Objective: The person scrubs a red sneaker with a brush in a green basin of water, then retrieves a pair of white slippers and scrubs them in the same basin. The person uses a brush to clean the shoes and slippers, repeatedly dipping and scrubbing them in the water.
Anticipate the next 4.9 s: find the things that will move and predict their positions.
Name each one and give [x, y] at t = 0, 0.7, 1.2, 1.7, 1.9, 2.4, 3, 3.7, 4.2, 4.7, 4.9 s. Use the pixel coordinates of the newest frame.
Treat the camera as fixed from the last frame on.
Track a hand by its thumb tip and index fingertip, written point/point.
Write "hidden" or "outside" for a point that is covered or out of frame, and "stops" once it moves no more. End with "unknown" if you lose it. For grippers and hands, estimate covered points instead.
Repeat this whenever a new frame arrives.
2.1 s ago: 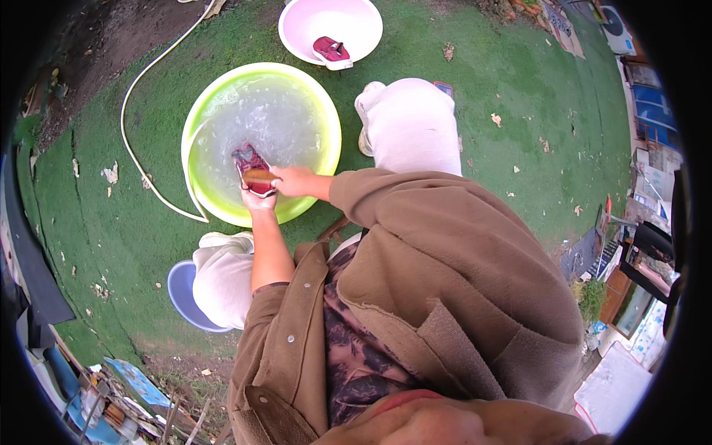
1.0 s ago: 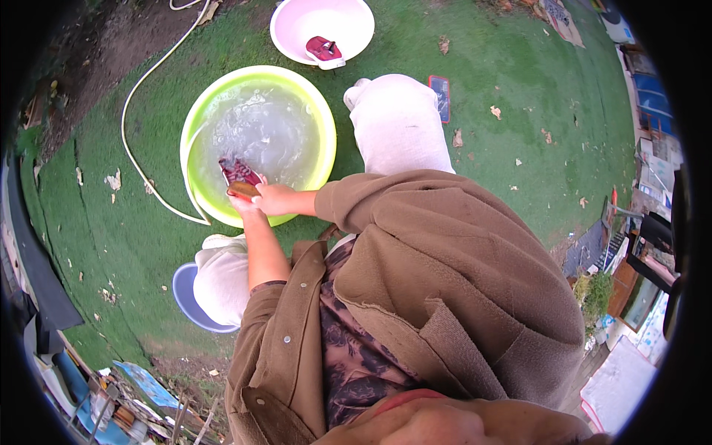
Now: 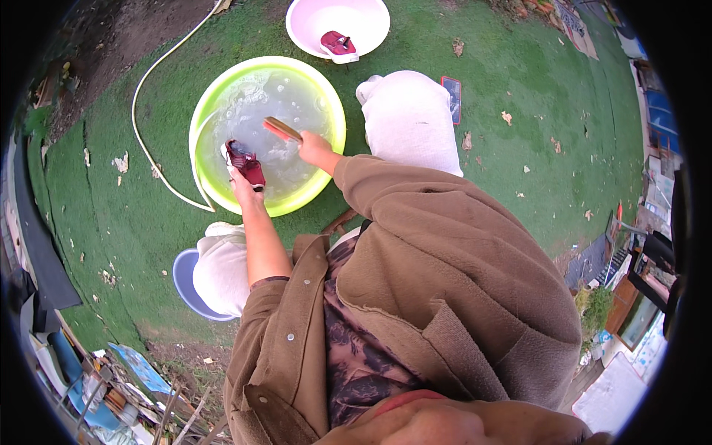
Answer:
red sneaker: [245, 165] [272, 156] [275, 161] [280, 164] [276, 169] [285, 170] [282, 173] [291, 174] [294, 180] [287, 175] [282, 175]
wooden scrub brush: [284, 130] [252, 158] [262, 152] [268, 126] [267, 136] [281, 146] [280, 131] [260, 146] [251, 164] [288, 127] [304, 124]
left hand: [226, 167]/[237, 163] [245, 169]/[267, 158] [253, 171]/[269, 159] [263, 170]/[274, 162] [259, 175]/[271, 166] [265, 178]/[277, 170] [264, 180]/[275, 174] [295, 176]/[274, 174] [293, 174]/[280, 174] [270, 172]/[274, 184] [264, 174]/[272, 183]
right hand: [296, 150]/[300, 144] [270, 176]/[274, 164] [279, 164]/[284, 158] [281, 152]/[282, 152] [279, 157]/[284, 160] [287, 165]/[295, 163] [288, 155]/[292, 149] [274, 168]/[276, 165] [273, 176]/[273, 170] [286, 148]/[301, 140] [300, 144]/[315, 128]

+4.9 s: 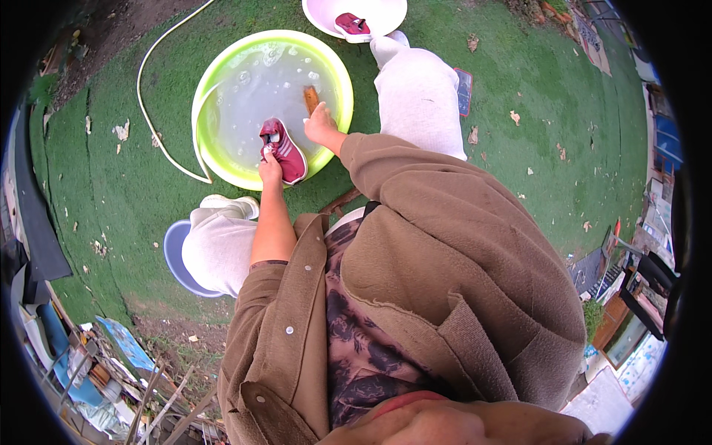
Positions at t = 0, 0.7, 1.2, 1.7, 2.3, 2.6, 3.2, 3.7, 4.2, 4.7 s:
red sneaker: [284, 151] [278, 143] [280, 141] [275, 135] [270, 127] [264, 129] [275, 131] [269, 123] [269, 115] [271, 128]
wooden scrub brush: [311, 101] [289, 153] [288, 144] [288, 132] [269, 129] [281, 142] [272, 117] [269, 131] [281, 129] [258, 118]
left hand: [266, 149]/[273, 159] [260, 148]/[271, 151] [261, 145]/[275, 147] [261, 138]/[274, 133] [256, 142]/[276, 129] [250, 145]/[265, 126] [260, 140]/[272, 121] [257, 144]/[271, 126] [274, 130]/[275, 124] [256, 142]/[271, 123]
right hand: [305, 120]/[322, 106] [301, 155]/[304, 145] [302, 150]/[309, 139] [295, 143]/[303, 138] [287, 137]/[285, 119] [293, 150]/[294, 131] [285, 128]/[288, 111] [286, 133]/[276, 117] [291, 132]/[296, 116] [272, 125]/[266, 111]

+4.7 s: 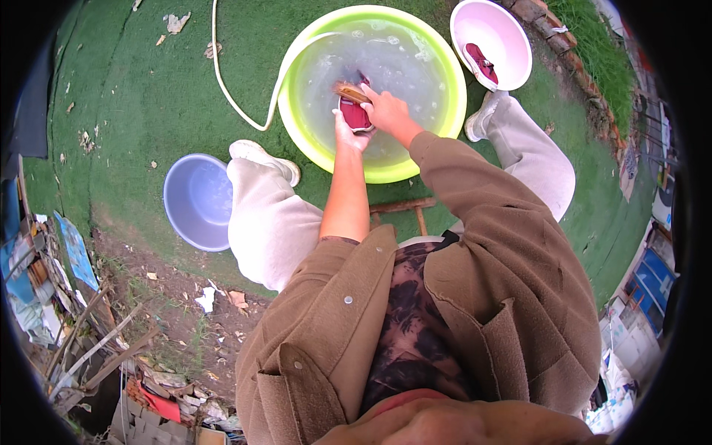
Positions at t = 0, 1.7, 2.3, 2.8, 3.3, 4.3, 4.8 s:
red sneaker: [355, 107] [343, 104] [343, 108] [338, 106] [345, 107] [363, 102] [364, 100]
wooden scrub brush: [354, 92] [350, 128] [389, 108] [346, 129] [358, 109] [361, 121] [406, 101]
left hand: [333, 112]/[356, 101] [318, 114]/[342, 108] [320, 115]/[342, 103] [318, 114]/[343, 109] [325, 113]/[348, 101] [333, 113]/[356, 105] [336, 108]/[362, 99]
right hand: [367, 108]/[365, 90] [362, 141]/[360, 123] [387, 114]/[390, 108] [360, 144]/[358, 127] [368, 127]/[367, 109] [372, 131]/[372, 110] [403, 106]/[407, 99]

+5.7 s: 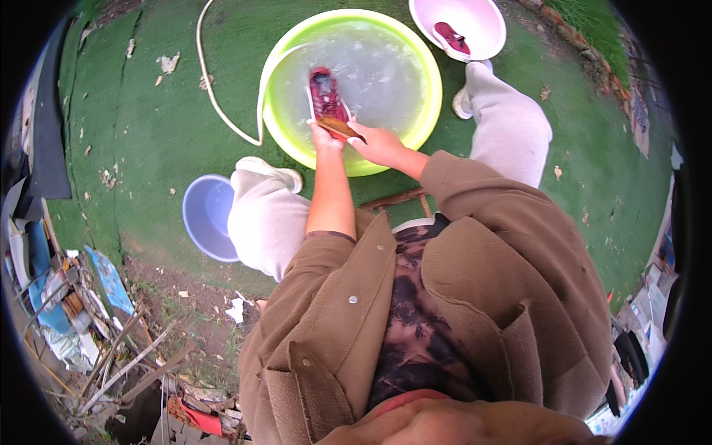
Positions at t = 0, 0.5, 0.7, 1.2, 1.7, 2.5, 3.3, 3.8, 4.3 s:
red sneaker: [327, 102] [330, 106] [337, 109] [356, 115] [360, 143] [359, 121] [357, 121] stops
wooden scrub brush: [339, 128] [357, 97] [350, 106] [370, 89] [365, 114] [361, 83] [353, 112] [360, 114] [340, 95]
left hand: [307, 119]/[328, 108] [308, 116]/[329, 101] [314, 116]/[338, 103] [344, 127]/[352, 126] [341, 104]/[344, 109] [336, 107]/[357, 102] [329, 110]/[348, 101] [329, 107]/[348, 100] [326, 106]/[343, 96]
right hand: [353, 137]/[351, 119] [362, 110]/[364, 101] [361, 118]/[367, 108] [364, 109]/[365, 114] [366, 144]/[365, 132] [363, 95]/[370, 86] [364, 116]/[367, 106] [373, 120]/[373, 107] [352, 106]/[356, 93]

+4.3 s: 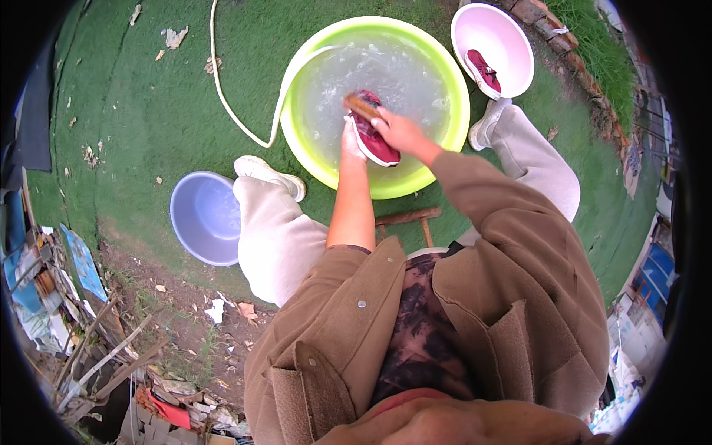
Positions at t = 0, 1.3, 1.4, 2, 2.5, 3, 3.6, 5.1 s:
red sneaker: [373, 130] [346, 133] [344, 125] [333, 101] [355, 104] [338, 105] [357, 101] [370, 107]
wooden scrub brush: [364, 108] [437, 106] [434, 101] [423, 86] [399, 60] [454, 51] [407, 75] [378, 102]
left hand: [344, 115]/[363, 107] [372, 124]/[357, 120] [371, 114]/[360, 106] [339, 94]/[343, 82] [375, 100]/[342, 58] [349, 93]/[312, 77] [385, 95]/[350, 76] [342, 102]/[336, 99]
right hand: [375, 122]/[379, 109] [448, 136]/[448, 105] [442, 130]/[446, 107] [417, 94]/[408, 93] [383, 90]/[385, 74] [427, 59]/[430, 55] [395, 92]/[381, 77] [380, 122]/[371, 108]

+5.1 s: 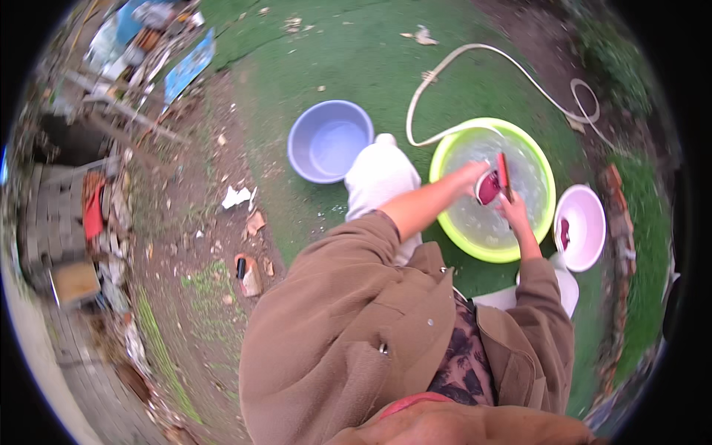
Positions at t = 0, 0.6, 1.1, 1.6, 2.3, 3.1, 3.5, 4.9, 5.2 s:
red sneaker: [488, 187] [503, 166] [500, 163] [502, 162] [495, 164] [481, 167] stops
wooden scrub brush: [504, 177] [534, 180] [499, 192] [497, 226] [494, 219] [491, 210] stops
left hand: [489, 156]/[481, 159] [494, 183]/[493, 179] [484, 186]/[483, 184] [489, 180]/[488, 185] [495, 177]/[493, 170] [460, 218]/[457, 217] [383, 164]/[380, 163] [385, 76]/[387, 72] [359, 65]/[362, 59]
right hand: [493, 191]/[494, 181] [516, 206]/[519, 206] [490, 219]/[492, 222] [493, 230]/[492, 232] [475, 236]/[479, 228] [451, 243]/[449, 237] [469, 241]/[463, 239] [273, 369]/[269, 368] [268, 377]/[267, 376]

